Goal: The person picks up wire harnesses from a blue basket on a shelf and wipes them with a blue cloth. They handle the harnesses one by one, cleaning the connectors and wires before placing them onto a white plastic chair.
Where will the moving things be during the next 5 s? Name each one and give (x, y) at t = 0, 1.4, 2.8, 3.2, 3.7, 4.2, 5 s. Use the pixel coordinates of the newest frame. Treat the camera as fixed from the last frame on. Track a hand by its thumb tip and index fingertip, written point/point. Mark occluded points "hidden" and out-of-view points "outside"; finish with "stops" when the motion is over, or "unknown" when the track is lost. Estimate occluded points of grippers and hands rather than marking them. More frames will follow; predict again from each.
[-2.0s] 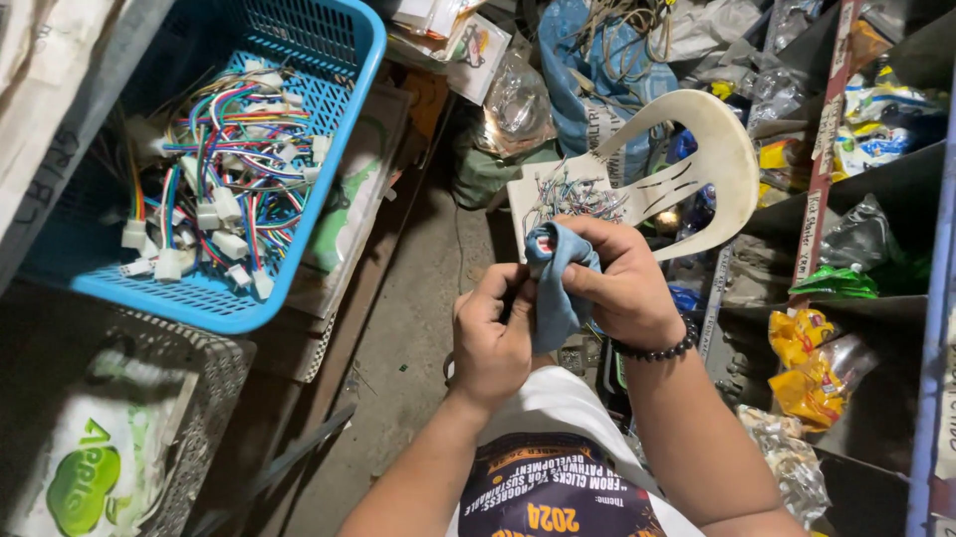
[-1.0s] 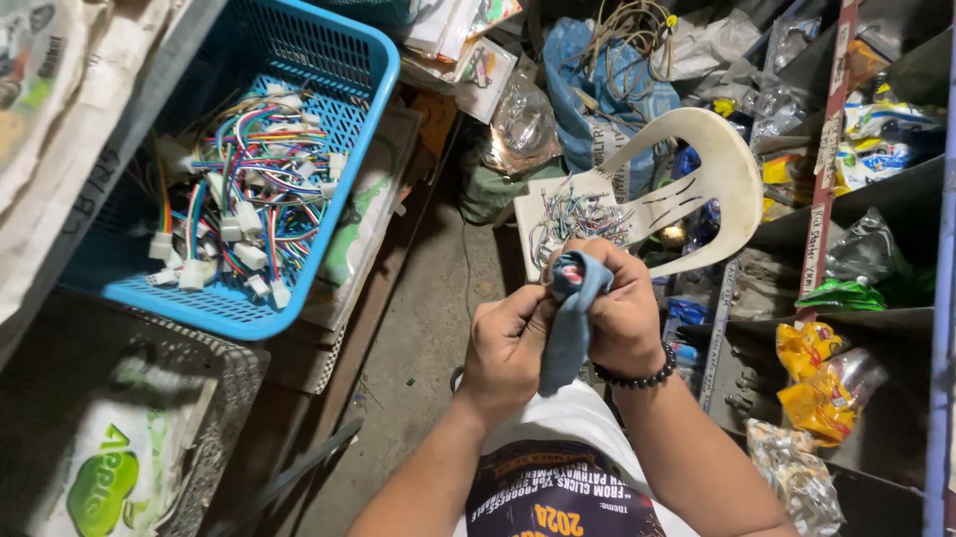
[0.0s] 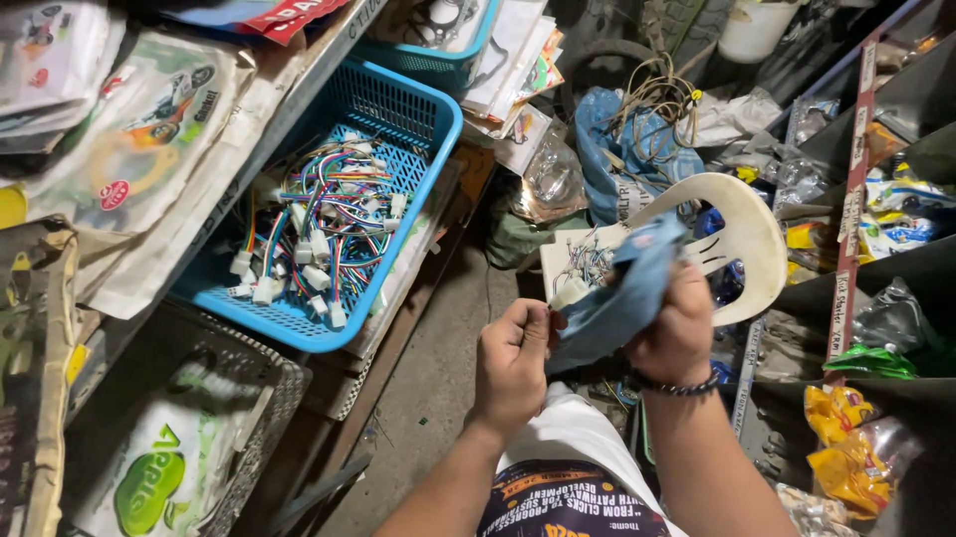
blue cloth: (620, 298) (610, 389) (632, 315) (598, 348) (592, 339) (598, 350) (618, 356)
multicolored wire harness with white connector: (569, 295) (567, 312) (605, 322) (593, 282) (597, 253) (571, 286) (591, 307)
left hand: (539, 306)/(563, 337) (526, 297)/(539, 308) (591, 354)/(598, 378) (580, 337)/(571, 362) (582, 340)/(576, 333) (587, 350)/(578, 337) (565, 336)/(571, 325)
right hand: (659, 256)/(636, 248) (604, 339)/(633, 357) (656, 262)/(636, 258) (588, 323)/(575, 312) (588, 309)/(582, 313) (598, 316)/(585, 333) (625, 331)/(627, 294)

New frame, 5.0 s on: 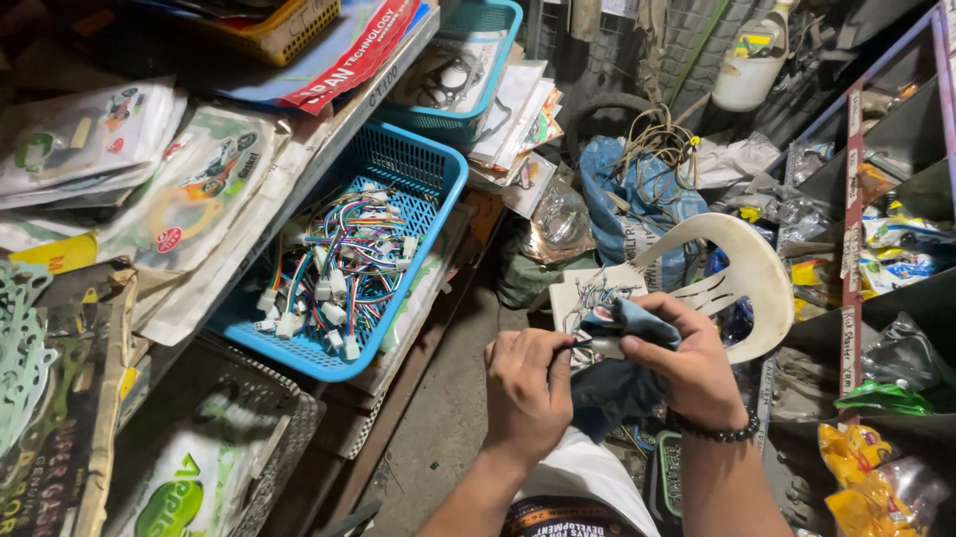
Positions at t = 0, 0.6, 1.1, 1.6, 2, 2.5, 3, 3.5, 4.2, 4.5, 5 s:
blue cloth: (620, 373) (620, 348) (612, 359) (606, 364) (610, 364) (610, 364) (616, 365) (601, 366) (597, 368) (602, 359) (635, 379)
left hand: (569, 352)/(573, 342) (567, 341)/(571, 335) (581, 348)/(577, 338) (591, 362)/(585, 359) (585, 367)/(585, 369) (588, 373)/(588, 374) (590, 371)/(590, 355) (582, 366)/(582, 362) (575, 376)/(580, 365) (577, 367)/(581, 357) (604, 380)/(601, 382)
right hand: (626, 349)/(625, 315) (631, 343)/(666, 290) (610, 345)/(604, 309) (597, 343)/(586, 325) (609, 357)/(596, 321) (607, 359)/(588, 327) (613, 348)/(605, 302) (595, 354)/(594, 347) (593, 356)/(592, 347) (597, 353)/(591, 308) (629, 344)/(603, 337)

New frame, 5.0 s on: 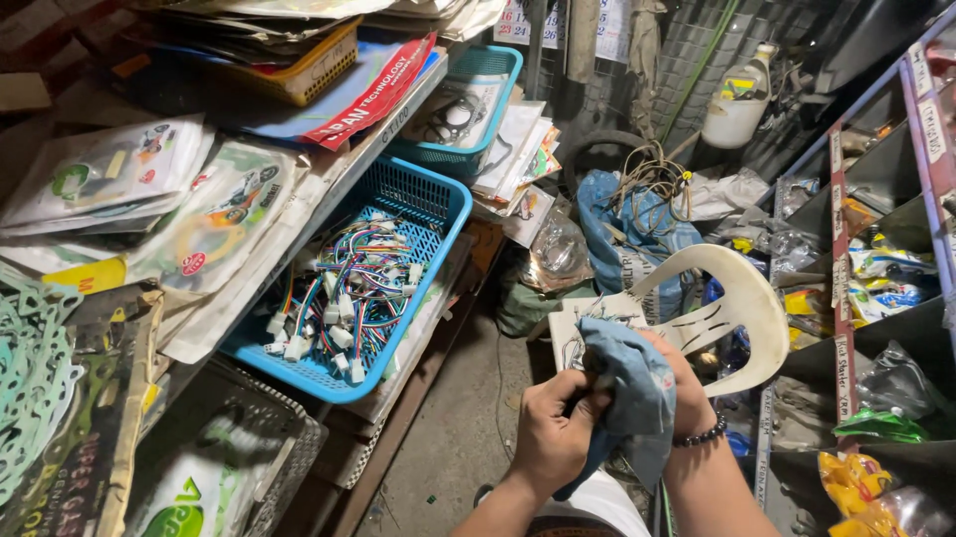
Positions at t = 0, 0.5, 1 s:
right hand: (626, 363)/(600, 357) (621, 368)/(597, 353) (608, 370)/(605, 358)

